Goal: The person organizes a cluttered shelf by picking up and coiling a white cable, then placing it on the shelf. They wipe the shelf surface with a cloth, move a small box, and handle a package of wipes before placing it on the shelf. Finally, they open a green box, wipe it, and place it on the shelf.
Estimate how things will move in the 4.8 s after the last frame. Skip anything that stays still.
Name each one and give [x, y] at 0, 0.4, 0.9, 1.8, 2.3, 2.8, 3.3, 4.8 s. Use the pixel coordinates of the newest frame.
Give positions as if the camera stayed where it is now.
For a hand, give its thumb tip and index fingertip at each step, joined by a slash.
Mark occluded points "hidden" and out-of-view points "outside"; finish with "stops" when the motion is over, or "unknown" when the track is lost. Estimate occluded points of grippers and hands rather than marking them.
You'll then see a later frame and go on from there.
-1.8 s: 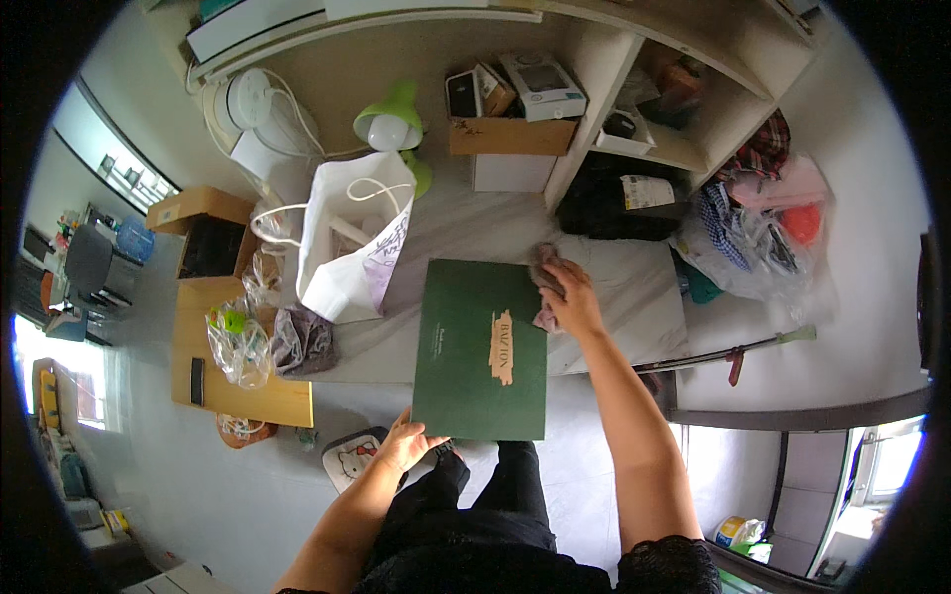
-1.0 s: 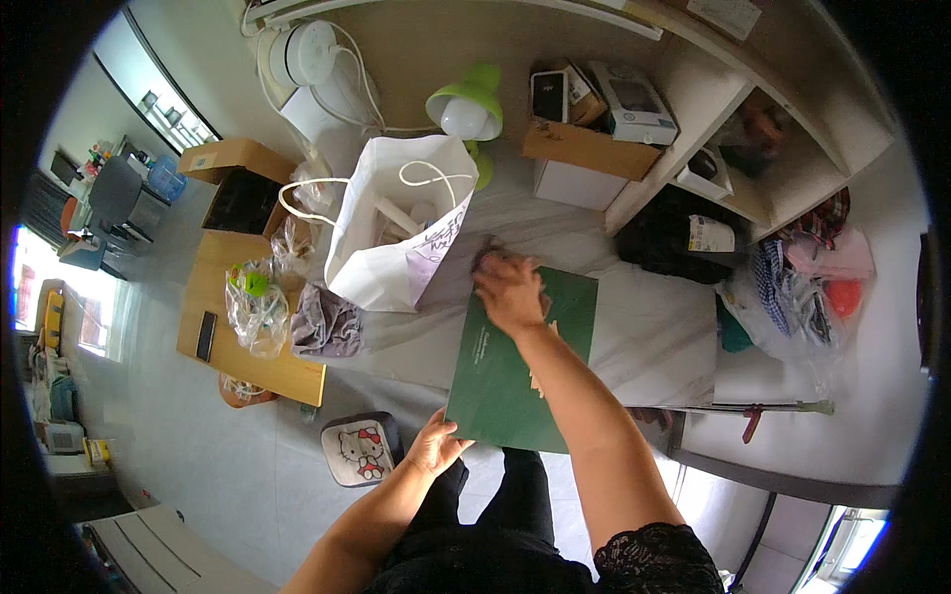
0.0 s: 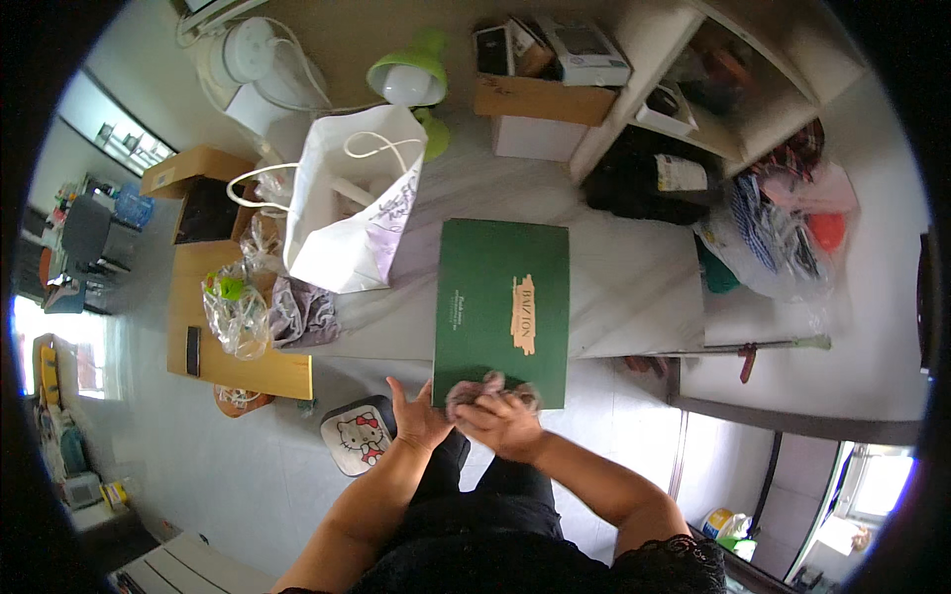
green shoebox with lid: [502, 313] [501, 315] [499, 315] [510, 304] [512, 303] [515, 307] [517, 300] [577, 360]
pinkish-brown cleaning cloth: [484, 395] [581, 245] [563, 395] [637, 293] [626, 301] stops
left hand: [391, 379]/[448, 372] [443, 384]/[453, 376] [443, 383]/[451, 375] [457, 368]/[452, 366] [448, 339]/[444, 327] [466, 338]/[468, 341] [466, 335]/[465, 336] [493, 435]/[459, 377]
right hand: [480, 428]/[468, 420] [576, 264]/[573, 244] [571, 393]/[558, 385] [614, 293]/[626, 281] [570, 318]/[571, 316] [570, 307]/[563, 310] [578, 299]/[569, 302] [628, 398]/[619, 358]

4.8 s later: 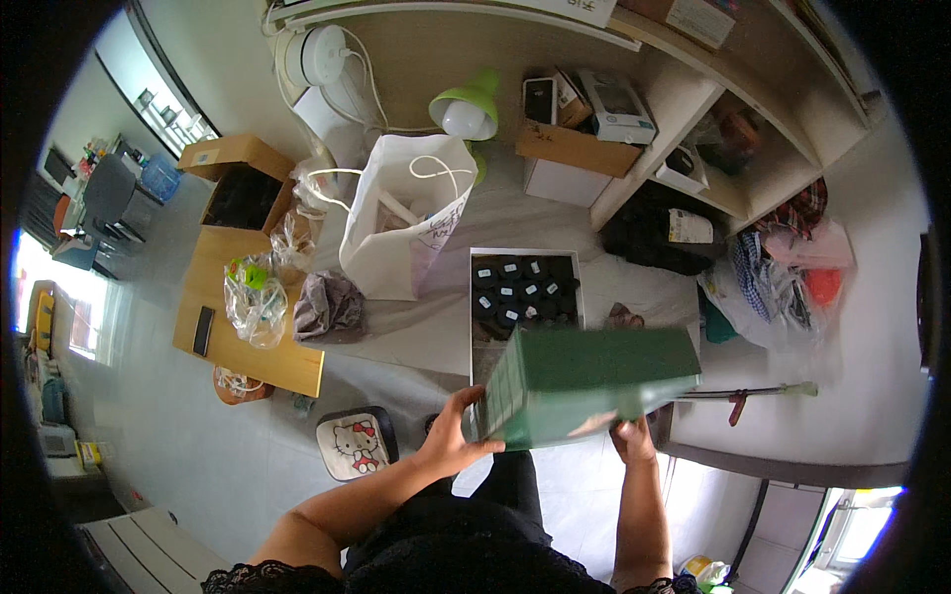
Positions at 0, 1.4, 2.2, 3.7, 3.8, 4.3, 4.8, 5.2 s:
green shoebox with lid: [582, 383] [582, 482] [536, 320] [527, 331] [524, 332] [522, 335] [577, 304] [662, 285]
pinkish-brown cleaning cloth: [624, 318] [624, 318] [624, 318] [629, 326] [626, 327] [599, 366] [722, 332] [798, 268]
left hand: [500, 443]/[476, 385] [498, 485]/[494, 443] [480, 323]/[475, 326] [477, 367]/[455, 374] [483, 385]/[467, 391] [479, 395]/[479, 383] [507, 396]/[511, 364] [584, 358]/[581, 333]
right hand: [624, 423]/[619, 388] [651, 476]/[635, 436] [582, 304]/[591, 325] [614, 341]/[640, 322] [620, 335]/[633, 312] [584, 382]/[583, 368] [625, 378]/[636, 343] [735, 296]/[745, 269]

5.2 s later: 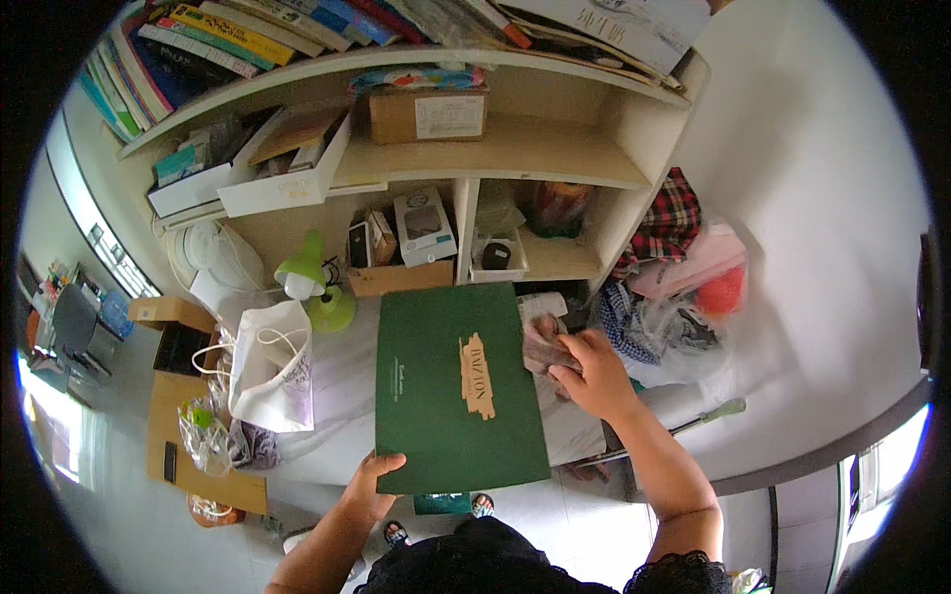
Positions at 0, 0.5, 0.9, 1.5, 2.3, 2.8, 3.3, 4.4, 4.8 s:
green shoebox with lid: [458, 389] [439, 432] [441, 421] [444, 408] stops
pinkish-brown cleaning cloth: [544, 345] [476, 435] [557, 260] [542, 164] [531, 130] [550, 186] [606, 144] [387, 173] [606, 191]
left hand: [402, 463]/[411, 441] [415, 484]/[411, 476] [411, 451]/[392, 437] [519, 171]/[517, 145] [494, 156]/[493, 145] [477, 149]/[481, 143] [488, 146]/[488, 145] [402, 331]/[408, 320] [382, 398]/[385, 389]
right hand: [555, 372]/[563, 341] [488, 452]/[487, 431] [583, 266]/[580, 250] [567, 183]/[549, 159] [529, 123]/[518, 106] [574, 173]/[545, 169] [601, 154]/[598, 140] [413, 193]/[391, 180] [629, 200]/[609, 186]

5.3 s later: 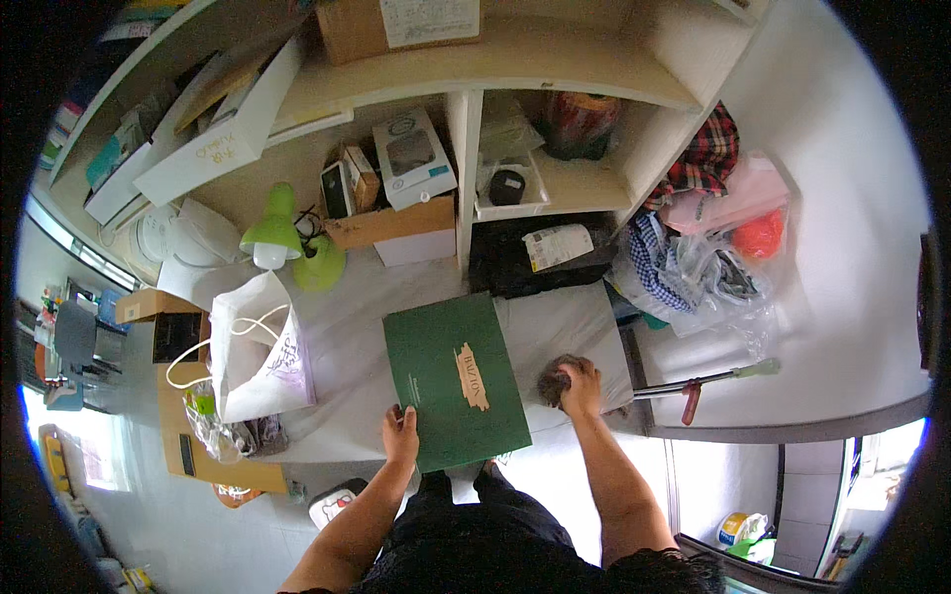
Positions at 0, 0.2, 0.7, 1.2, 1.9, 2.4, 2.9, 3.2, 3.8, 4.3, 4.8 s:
green shoebox with lid: [455, 380] [452, 381] [466, 389] [536, 398] [653, 119] [628, 63] [636, 62] stops
pinkish-brown cleaning cloth: [556, 380] [553, 380] [565, 389] [565, 389] [565, 389] [565, 389] [565, 389] [555, 383] [452, 424] [354, 358] [550, 344]
left hand: [408, 410]/[399, 405] [409, 413]/[406, 412] [421, 436]/[414, 419] [458, 476]/[444, 425] [577, 77]/[535, 94] [615, 112]/[530, 46] [590, 156]/[534, 101] [491, 376]/[471, 352] [383, 459]/[371, 449] [281, 425]/[253, 396] [272, 392]/[263, 394]
right hand: [571, 383]/[561, 366] [552, 388]/[552, 369] [521, 427]/[526, 403] [604, 496]/[614, 442] [788, 173]/[750, 154] [741, 113]/[710, 105] [677, 198]/[681, 196] [546, 389]/[549, 365] [467, 439]/[457, 437] [375, 375]/[356, 358] [553, 374]/[541, 355]

